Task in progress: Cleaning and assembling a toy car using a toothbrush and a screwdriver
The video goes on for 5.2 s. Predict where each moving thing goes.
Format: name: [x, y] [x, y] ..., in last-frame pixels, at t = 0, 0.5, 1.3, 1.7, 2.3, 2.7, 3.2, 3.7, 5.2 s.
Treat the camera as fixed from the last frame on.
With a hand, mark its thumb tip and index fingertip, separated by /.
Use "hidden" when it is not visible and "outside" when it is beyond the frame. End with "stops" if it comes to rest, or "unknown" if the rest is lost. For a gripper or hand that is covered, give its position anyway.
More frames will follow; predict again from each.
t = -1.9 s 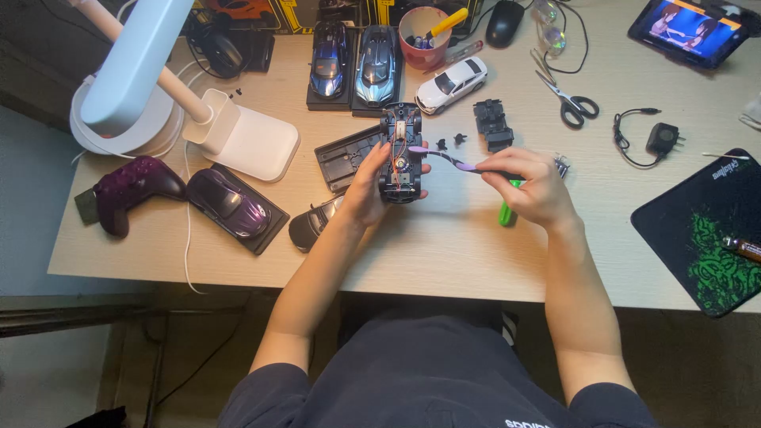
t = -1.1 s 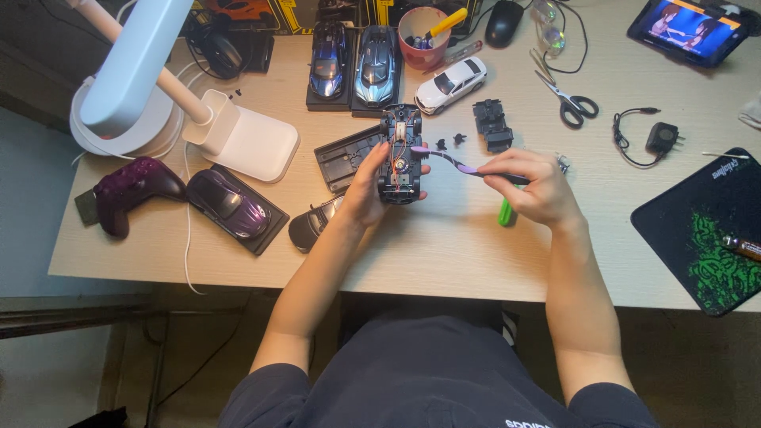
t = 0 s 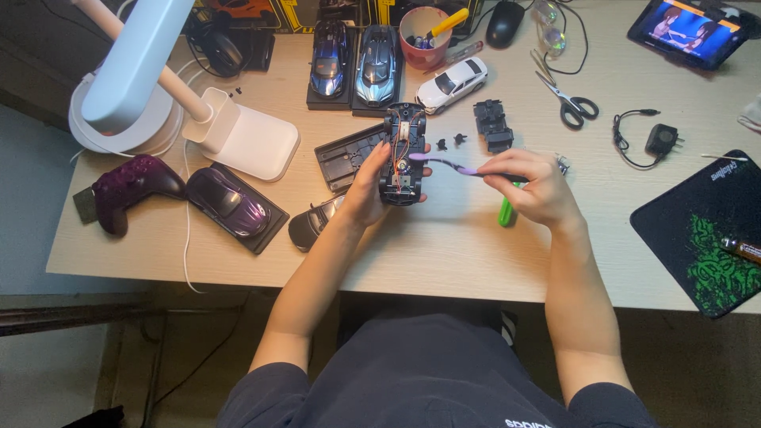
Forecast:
toy car chassis with wiring: [403, 155] [413, 160] [418, 165] [418, 165] [417, 177] [425, 185] [427, 197] [428, 208] [434, 197]
purple and black toothbrush: [466, 170] [461, 164] [453, 174] [449, 186] [514, 120] [504, 123] [499, 129] [529, 118] [529, 142]
left hand: [393, 144]/[410, 132] [363, 132]/[421, 139] [358, 133]/[428, 146] [358, 135]/[427, 147] [421, 151]/[432, 164] [444, 169]/[441, 169] [442, 190]/[431, 172] [438, 181]/[434, 190] [428, 224]/[430, 172]
right hand: [486, 177]/[480, 175] [479, 172]/[476, 169] [471, 178]/[469, 178] [467, 189]/[464, 189] [526, 144]/[524, 135] [521, 142]/[516, 134] [518, 143]/[512, 136] [547, 132]/[540, 126] [527, 156]/[535, 150]

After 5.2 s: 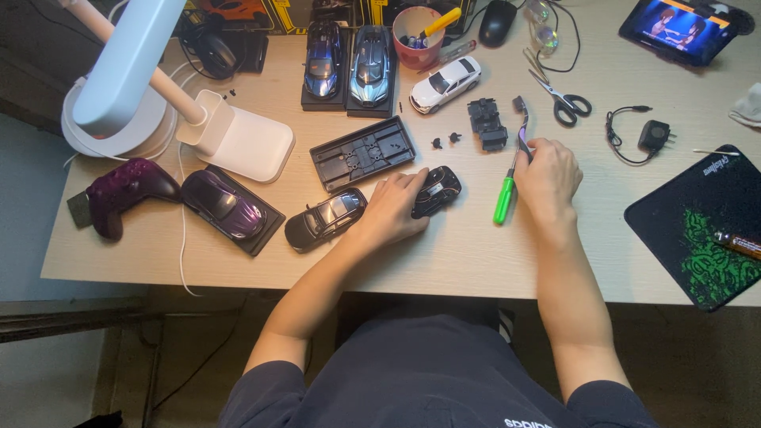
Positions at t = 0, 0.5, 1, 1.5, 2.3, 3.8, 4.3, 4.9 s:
purple and black toothbrush: [523, 140] [519, 140] [547, 117] [534, 113] [443, 131] [429, 144] [428, 145] [432, 122]
black toy car body shell: [326, 220] [326, 220] [344, 211] [346, 200] [369, 115] [367, 129] stops
left hand: [424, 223]/[425, 171] [432, 221]/[428, 162] [347, 242]/[324, 194] [349, 230]/[333, 188] [372, 101]/[395, 110] [379, 118]/[393, 119] stops
right hand: [522, 154]/[529, 148] [515, 153]/[525, 151] [547, 136]/[552, 124] [539, 133]/[540, 118] [474, 141]/[452, 125] [457, 151]/[437, 145] [455, 152]/[432, 145] [460, 134]/[442, 127]

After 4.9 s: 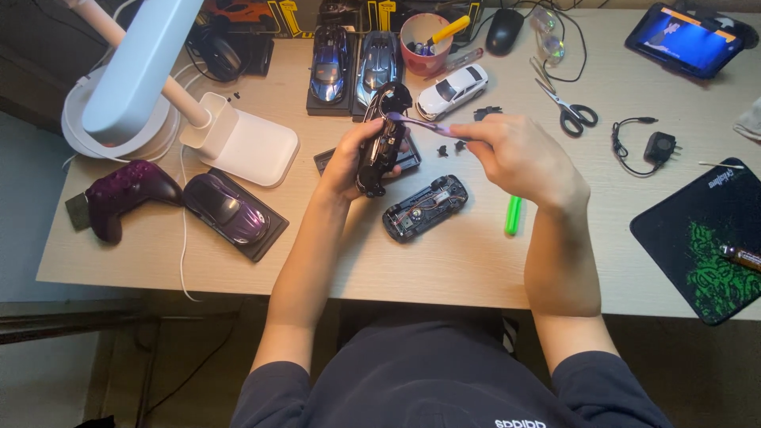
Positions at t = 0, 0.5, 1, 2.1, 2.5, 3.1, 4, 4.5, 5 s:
purple and black toothbrush: [442, 130] [441, 140] [437, 154] [464, 105] [456, 109] [464, 104] [460, 110] [464, 118] [466, 117]
right hand: [470, 143]/[452, 135] [466, 152]/[451, 147] [462, 162]/[447, 156] [495, 114]/[478, 108] [487, 117]/[470, 112] [492, 112]/[476, 104] [490, 122]/[474, 112] [494, 128]/[478, 122] [495, 132]/[480, 123]

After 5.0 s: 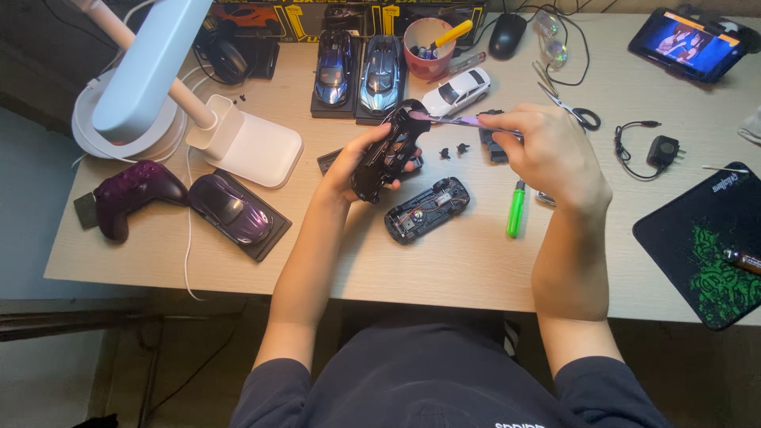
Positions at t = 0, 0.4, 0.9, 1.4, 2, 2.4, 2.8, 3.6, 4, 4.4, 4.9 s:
purple and black toothbrush: [468, 120] [471, 111] [471, 127] [467, 110] [466, 113] [465, 124] [447, 122] [451, 127] [443, 161] [445, 141] [446, 156]
black toy car body shell: [389, 151] [389, 152] [386, 150] [384, 149] [384, 148] [388, 142] [385, 130] stops
left hand: [393, 124]/[415, 137] [392, 121]/[416, 139] [390, 121]/[413, 135] [386, 119]/[407, 129] [385, 119]/[408, 128] [383, 117]/[407, 124] [390, 129]/[376, 85] [386, 126]/[384, 90] [385, 124]/[385, 89] stops
right hand: [498, 134]/[483, 126] [500, 122]/[485, 113] [497, 137]/[484, 130] [497, 120]/[482, 112] [496, 127]/[479, 117] [490, 136]/[474, 132] [479, 122]/[453, 137] [482, 132]/[468, 144] [473, 153]/[461, 163] [473, 145]/[461, 156] [470, 156]/[465, 165]

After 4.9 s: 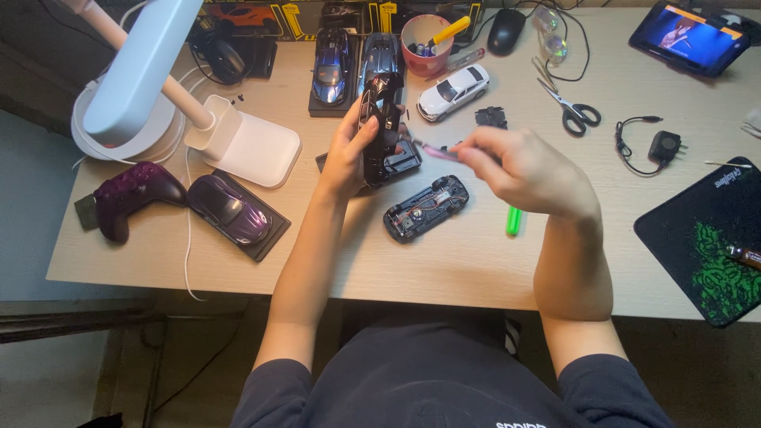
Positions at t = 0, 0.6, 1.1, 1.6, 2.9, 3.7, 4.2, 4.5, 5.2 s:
purple and black toothbrush: [442, 153] [436, 159] [393, 150] [361, 176] [395, 171] [387, 181] [397, 167] [393, 177] [391, 161]
black toy car body shell: [380, 128] [380, 126] [366, 121] [351, 130] [316, 118] stops
left hand: [377, 119]/[377, 88] [374, 116]/[375, 86] [326, 112]/[369, 90] [310, 120]/[363, 88] [274, 112]/[318, 84] stops
right hand: [466, 153]/[462, 163] [459, 161]/[453, 167] [417, 175]/[402, 160] [371, 211]/[369, 198] [422, 198]/[398, 168] [416, 210]/[391, 182] [423, 195]/[402, 166] [420, 205]/[397, 177] [419, 191]/[397, 162]

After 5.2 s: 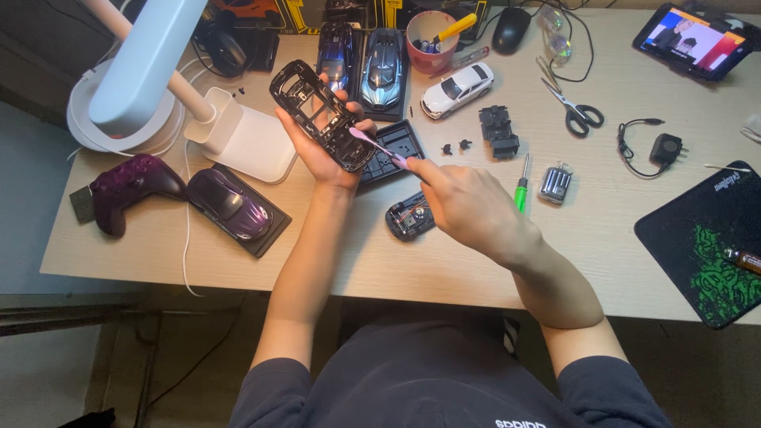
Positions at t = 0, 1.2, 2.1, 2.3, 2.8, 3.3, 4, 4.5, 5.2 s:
purple and black toothbrush: [398, 159] [414, 154] [398, 157] [412, 148] [410, 167] [417, 172] [422, 159] [444, 149] [438, 153]
black toy car body shell: [321, 115] [340, 119] [339, 115] [338, 114] [364, 124] [360, 122] [363, 127] [384, 135] [388, 137]
left hand: [279, 109]/[323, 78] [297, 105]/[345, 80] [291, 109]/[343, 77] [293, 104]/[344, 77] [329, 96]/[392, 95] [324, 95]/[388, 96] [328, 95]/[390, 98] [365, 99]/[397, 111] [377, 104]/[405, 115]
right hand: [426, 190]/[404, 160] [442, 183]/[424, 156] [428, 181]/[407, 163] [447, 165]/[420, 149] [443, 177]/[418, 170] [451, 181]/[428, 173] [458, 172]/[430, 162] [480, 159]/[454, 148] [466, 165]/[444, 153]

